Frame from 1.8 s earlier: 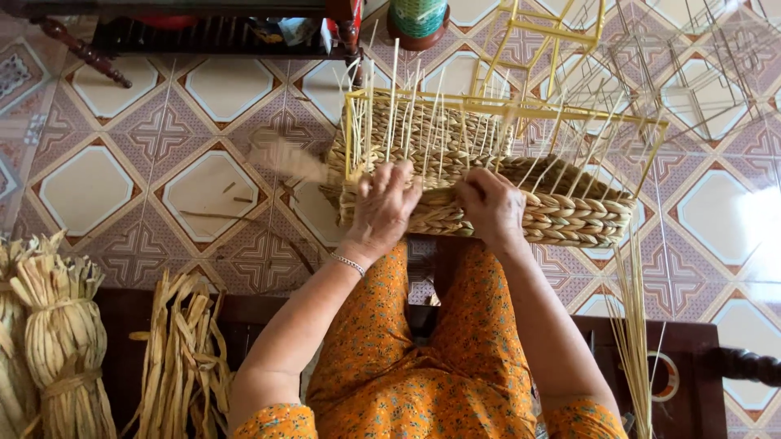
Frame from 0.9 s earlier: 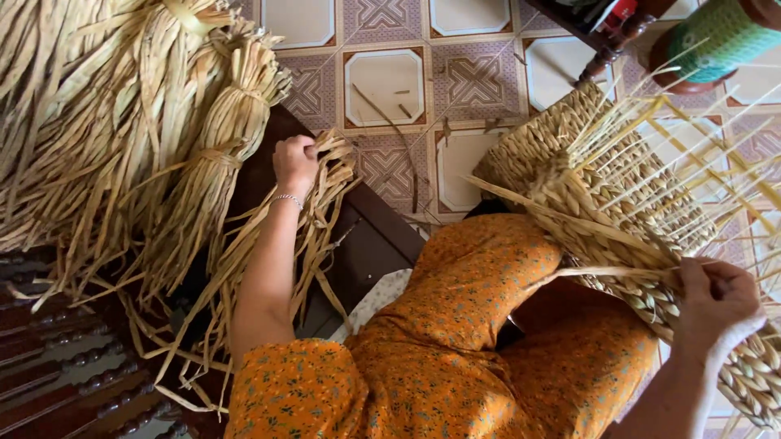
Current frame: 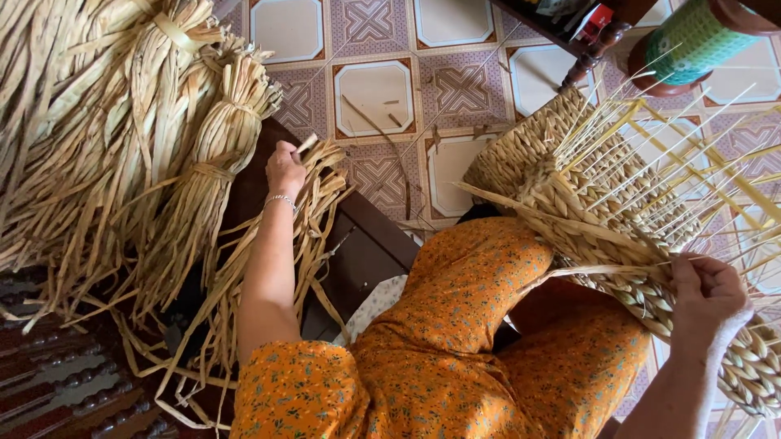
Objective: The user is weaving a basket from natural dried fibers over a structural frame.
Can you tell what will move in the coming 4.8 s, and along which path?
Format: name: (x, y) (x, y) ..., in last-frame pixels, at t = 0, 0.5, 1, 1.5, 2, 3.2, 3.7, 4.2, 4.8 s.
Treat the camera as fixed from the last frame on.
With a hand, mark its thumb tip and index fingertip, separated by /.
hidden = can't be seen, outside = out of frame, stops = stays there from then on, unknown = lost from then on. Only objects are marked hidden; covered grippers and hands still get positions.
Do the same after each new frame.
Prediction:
partly woven basket on yellow frame: (659, 256) (663, 258) (669, 260) (664, 276) (689, 279) (684, 274) (683, 273) (677, 277) (693, 279)
single dried fiber strand: (262, 219) (272, 227) (291, 218) (434, 236) (499, 256) (501, 225) (499, 225) (500, 223) (560, 255)
left hand: (299, 156)/(294, 154) (317, 162)/(306, 157) (351, 171)/(360, 162) (547, 258)/(554, 253) (628, 295)/(640, 281) (632, 254)/(637, 259) (618, 255)/(631, 247) (624, 231)/(623, 233) (622, 221)/(638, 211)
right hand: (679, 264)/(684, 267) (680, 265)/(682, 266) (683, 265)/(687, 265) (662, 262)/(668, 261) (657, 255)/(665, 256) (654, 271)/(663, 270) (653, 249)/(654, 233) (652, 256)/(654, 252) (633, 253)/(634, 248)

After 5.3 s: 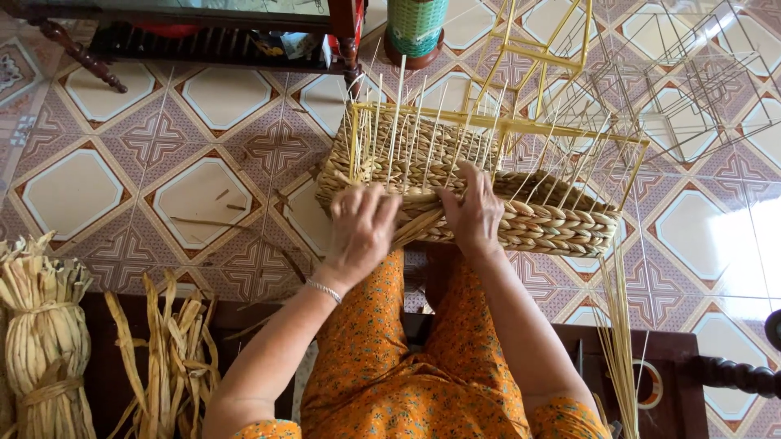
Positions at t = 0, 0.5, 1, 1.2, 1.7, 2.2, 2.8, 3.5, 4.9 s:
partly woven basket on yellow frame: (488, 195) (486, 197) (483, 196) (484, 195) (490, 195) (488, 196) (487, 196) (491, 197) (513, 199)
single dried fiber strand: (405, 232) (314, 219) (335, 168) (352, 167) (353, 216) (336, 228) hidden hidden (405, 251)
left hand: (397, 212)/(397, 205) (380, 197)/(387, 195) (413, 195)/(412, 200) (424, 174)/(424, 173) (406, 218)/(424, 227) (377, 205)/(382, 195) (397, 203)/(394, 198) (409, 202)/(411, 203) (408, 201)/(396, 202)
right hand: (441, 184)/(458, 171) (429, 211)/(425, 193) (435, 197)/(437, 195) (437, 197)/(440, 197) (431, 194)/(433, 189) (427, 193)/(430, 198) (418, 199)/(414, 189) (426, 189)/(423, 191) (636, 225)/(633, 217)

